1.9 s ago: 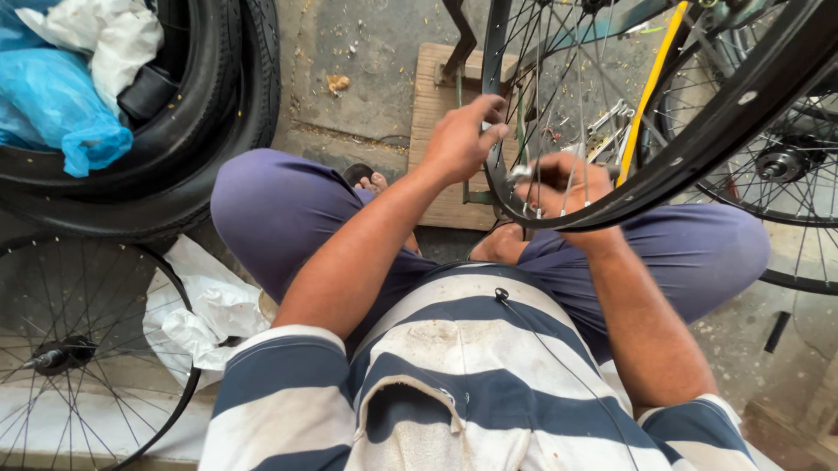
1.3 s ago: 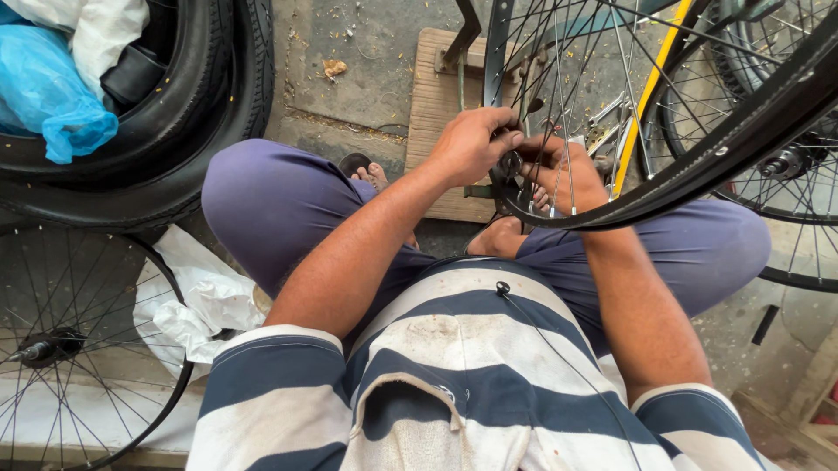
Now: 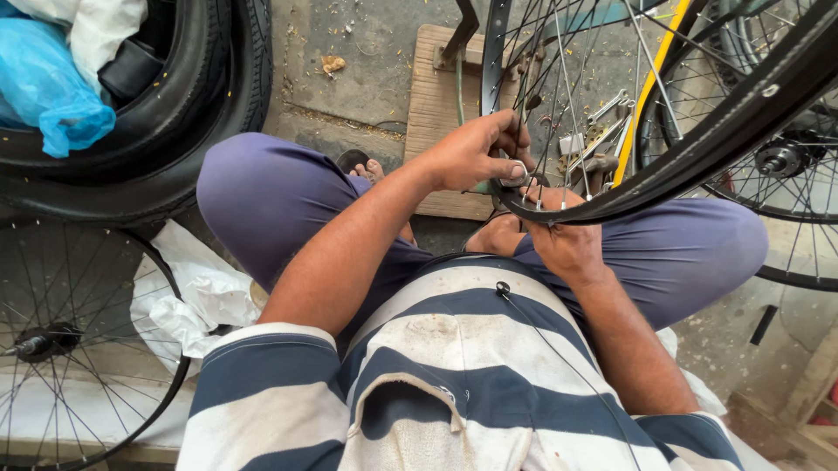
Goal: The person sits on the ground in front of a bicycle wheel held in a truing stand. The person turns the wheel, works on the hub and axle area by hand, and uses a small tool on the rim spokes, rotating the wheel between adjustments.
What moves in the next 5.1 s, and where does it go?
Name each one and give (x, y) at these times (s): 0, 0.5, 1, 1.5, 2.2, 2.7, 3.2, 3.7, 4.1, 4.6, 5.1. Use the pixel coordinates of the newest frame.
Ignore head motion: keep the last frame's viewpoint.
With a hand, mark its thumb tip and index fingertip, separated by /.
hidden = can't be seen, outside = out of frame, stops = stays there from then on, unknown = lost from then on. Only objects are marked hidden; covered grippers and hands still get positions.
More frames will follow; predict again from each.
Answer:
black spoked bicycle wheel: (635, 79) (631, 80) (640, 73) (637, 73) (633, 78) (633, 74) (633, 83) (631, 87) (648, 69) (629, 40) (602, 59)
small round silver spoke wrench: (519, 175) (516, 173) (528, 180) (518, 172) (508, 157) (513, 161) (514, 167) (524, 176) (519, 180) (512, 167) (500, 163)
left hand: (522, 172)/(525, 145) (514, 172)/(515, 145) (519, 185)/(538, 156) (524, 170)/(517, 143) (507, 165)/(513, 147) (515, 140)/(511, 131) (517, 141)/(512, 132) (525, 166)/(510, 144) (507, 180)/(526, 167) (525, 174)/(513, 144) (497, 165)/(495, 140)
right hand: (522, 208)/(527, 194) (521, 212)/(530, 198) (535, 215)/(543, 206) (522, 205)/(525, 192) (530, 197)/(527, 174) (518, 170)/(522, 152) (525, 170)/(523, 152) (520, 195)/(537, 180) (527, 209)/(536, 205) (518, 205)/(525, 193) (506, 163)/(502, 135)

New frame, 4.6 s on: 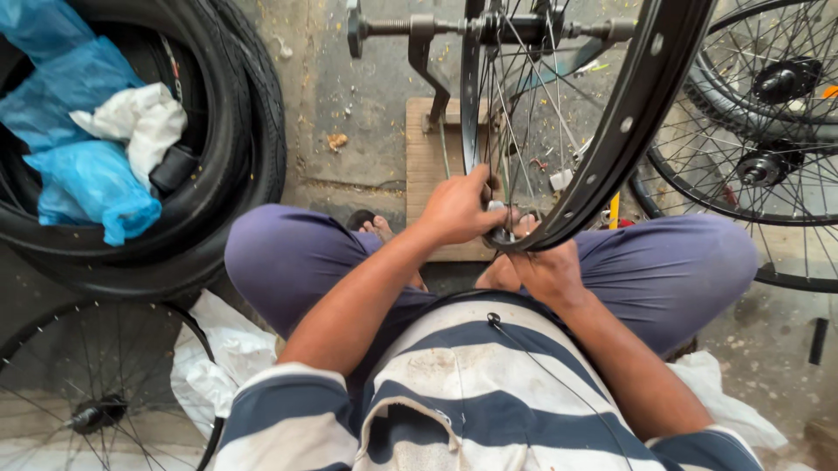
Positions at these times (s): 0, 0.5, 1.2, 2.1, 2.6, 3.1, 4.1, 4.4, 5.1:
black spoked bicycle wheel: (576, 92) (559, 108) (550, 133) (562, 136) (575, 128) (582, 116) (587, 113) (588, 105) (593, 111)
small round silver spoke wrench: (498, 209) (488, 207) (525, 167) (519, 174) (509, 183) (501, 196) (504, 215) (499, 202) (501, 210)
left hand: (509, 214)/(496, 189) (484, 209)/(480, 188) (494, 258)/(496, 232) (501, 266)/(496, 243) (481, 249)/(481, 235) (494, 172)/(490, 158) (500, 216)/(511, 204) (515, 207)/(494, 182) (494, 191)/(488, 172)
right hand: (508, 243)/(513, 231) (492, 206)/(485, 183) (518, 180)/(526, 153) (507, 177)/(518, 152) (503, 192)/(505, 166) (499, 209)/(497, 182) (521, 252)/(522, 239) (511, 240)/(513, 227) (510, 219)/(501, 195)

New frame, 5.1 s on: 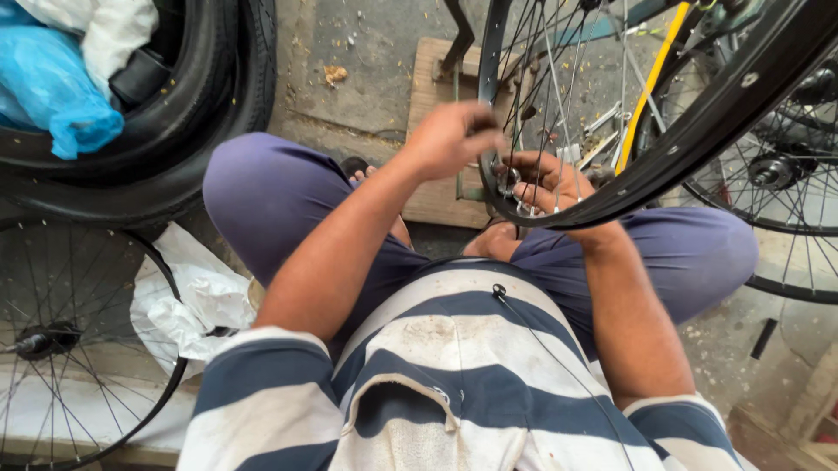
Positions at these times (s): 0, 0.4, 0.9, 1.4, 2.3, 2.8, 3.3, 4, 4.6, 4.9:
black spoked bicycle wheel: (631, 81) (634, 90) (628, 95) (625, 93) (631, 67) (636, 78) (633, 86) (631, 71) (623, 41) (599, 50)
small round silver spoke wrench: (508, 177) (516, 163) (512, 171) (508, 172) (510, 174) (523, 164) (514, 168) (507, 184) (510, 186) (494, 164)
left hand: (506, 155)/(502, 133) (512, 145)/(511, 131) (510, 178)/(529, 151) (512, 178)/(504, 158) (518, 176)/(503, 155) (506, 126)/(504, 106) (513, 160)/(509, 143) (495, 184)/(514, 169) (497, 189)/(517, 167) (492, 176)/(492, 147)
right hand: (517, 188)/(511, 160) (524, 179)/(526, 148) (511, 190)/(520, 165) (521, 210)/(522, 195) (525, 204)/(529, 186) (530, 177)/(534, 156) (509, 169)/(512, 151) (519, 220)/(526, 210) (522, 227)/(522, 209) (500, 170)/(497, 143)

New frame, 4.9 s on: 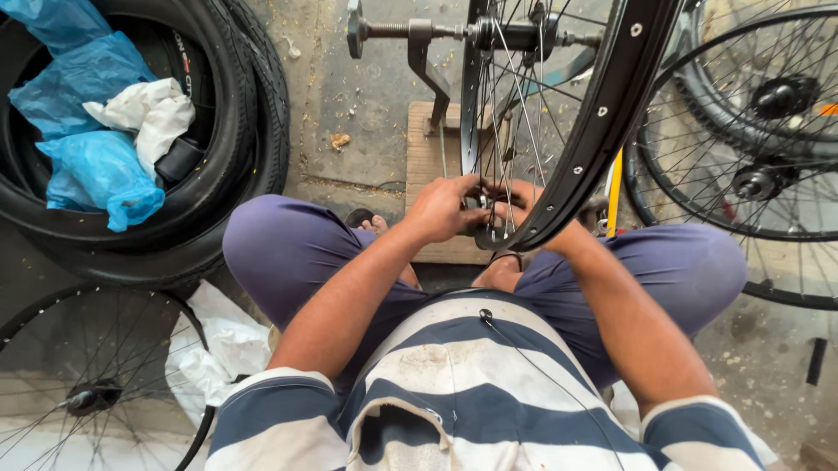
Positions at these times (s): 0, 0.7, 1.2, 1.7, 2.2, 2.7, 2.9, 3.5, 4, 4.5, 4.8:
black spoked bicycle wheel: (563, 94) (552, 149) (554, 154) (555, 153) (556, 152) (556, 153) (554, 154) (576, 134) (588, 131) stops
small round silver spoke wrench: (484, 203) (521, 176) (521, 178) (512, 221) (511, 218) (511, 222) (511, 226) (531, 200) (500, 210) (500, 207) (494, 212)
left hand: (484, 214)/(482, 188) (488, 259)/(486, 235) (478, 265)/(480, 240) (486, 266)/(484, 242) (492, 265)/(490, 241) (483, 258)/(482, 239) (475, 263)/(474, 238) (475, 194)/(472, 181) (494, 180)/(491, 170) (494, 187)/(497, 178) (497, 197)/(499, 190)
right hand: (490, 207)/(486, 184) (515, 186)/(528, 163) (514, 189)/(523, 167) (507, 214)/(504, 209) (505, 206)/(504, 215) (503, 210)/(503, 217) (505, 209)/(503, 215) (528, 191)/(526, 180) (507, 211)/(501, 196) (502, 208)/(503, 194) (499, 211)/(503, 200)

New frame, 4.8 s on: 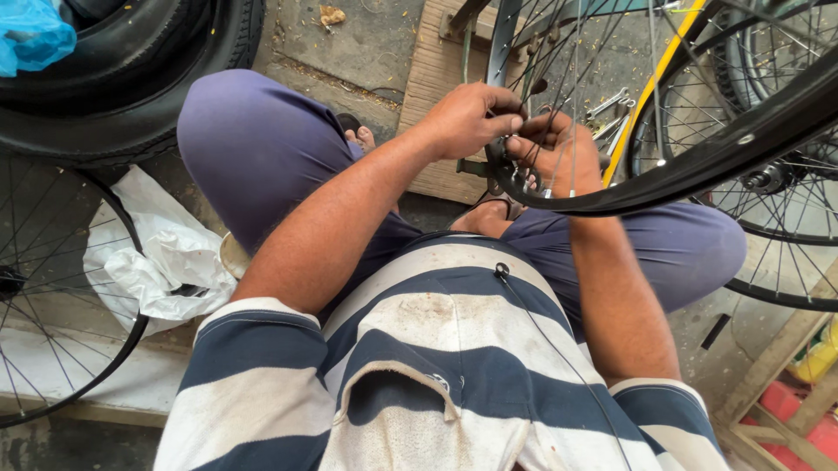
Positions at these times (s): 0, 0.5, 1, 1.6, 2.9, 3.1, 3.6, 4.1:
black spoked bicycle wheel: (648, 79) (646, 75) (657, 60) (656, 68) (665, 49) (654, 56) (647, 66) (647, 73)
small round silver spoke wrench: (507, 145) (509, 133) (512, 120) (506, 136) (537, 168) (529, 163) (554, 138) (506, 143)
left hand: (518, 129)/(520, 121) (525, 145)/(509, 116) (511, 121)/(517, 106) (506, 149)/(521, 130) (540, 187)/(555, 166) (520, 175)/(512, 142) (517, 111)/(517, 99) (521, 126)/(522, 115)
right hand: (514, 145)/(518, 134) (515, 181)/(522, 167) (518, 196)/(529, 179) (536, 205)/(547, 189) (553, 211)/(564, 184) (532, 199)/(534, 145) (545, 151)/(549, 123) (512, 155)/(517, 131)

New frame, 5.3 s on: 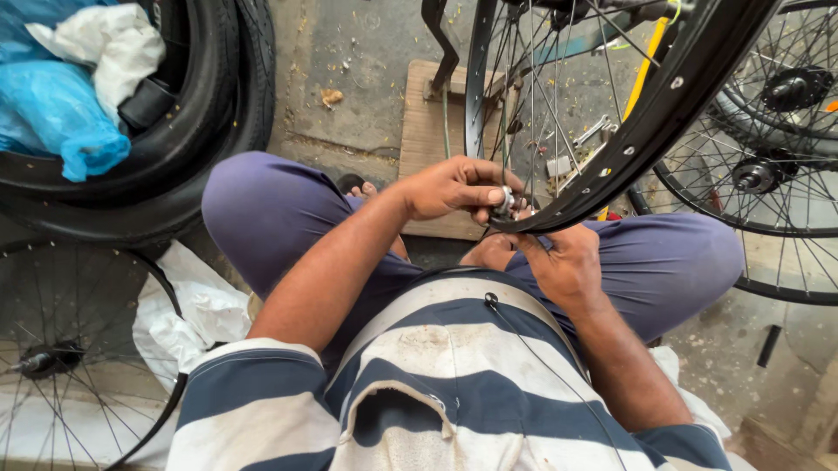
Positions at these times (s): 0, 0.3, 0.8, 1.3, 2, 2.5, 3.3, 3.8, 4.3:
black spoked bicycle wheel: (596, 81) (600, 91) (597, 94) (590, 100) (615, 84) (576, 105) (574, 122) (577, 121) (592, 105)
small round silver spoke wrench: (504, 200) (502, 196) (511, 200) (514, 203) (516, 203) (512, 179) (508, 150) (512, 149) (508, 165)
left hand: (501, 195)/(523, 192) (502, 201)/(522, 185) (506, 207)/(524, 190) (499, 206)/(530, 185) (523, 207)/(530, 181) (489, 186)/(470, 159) (503, 242)/(501, 215) (481, 239)/(486, 214) (504, 241)/(500, 219)
right hand: (513, 232)/(519, 214) (513, 232)/(518, 219) (516, 233)/(526, 219) (516, 235)/(523, 220) (521, 237)/(529, 225) (497, 178)/(492, 168) (512, 147)/(517, 129) (513, 148)/(517, 134) (512, 167)/(512, 147)

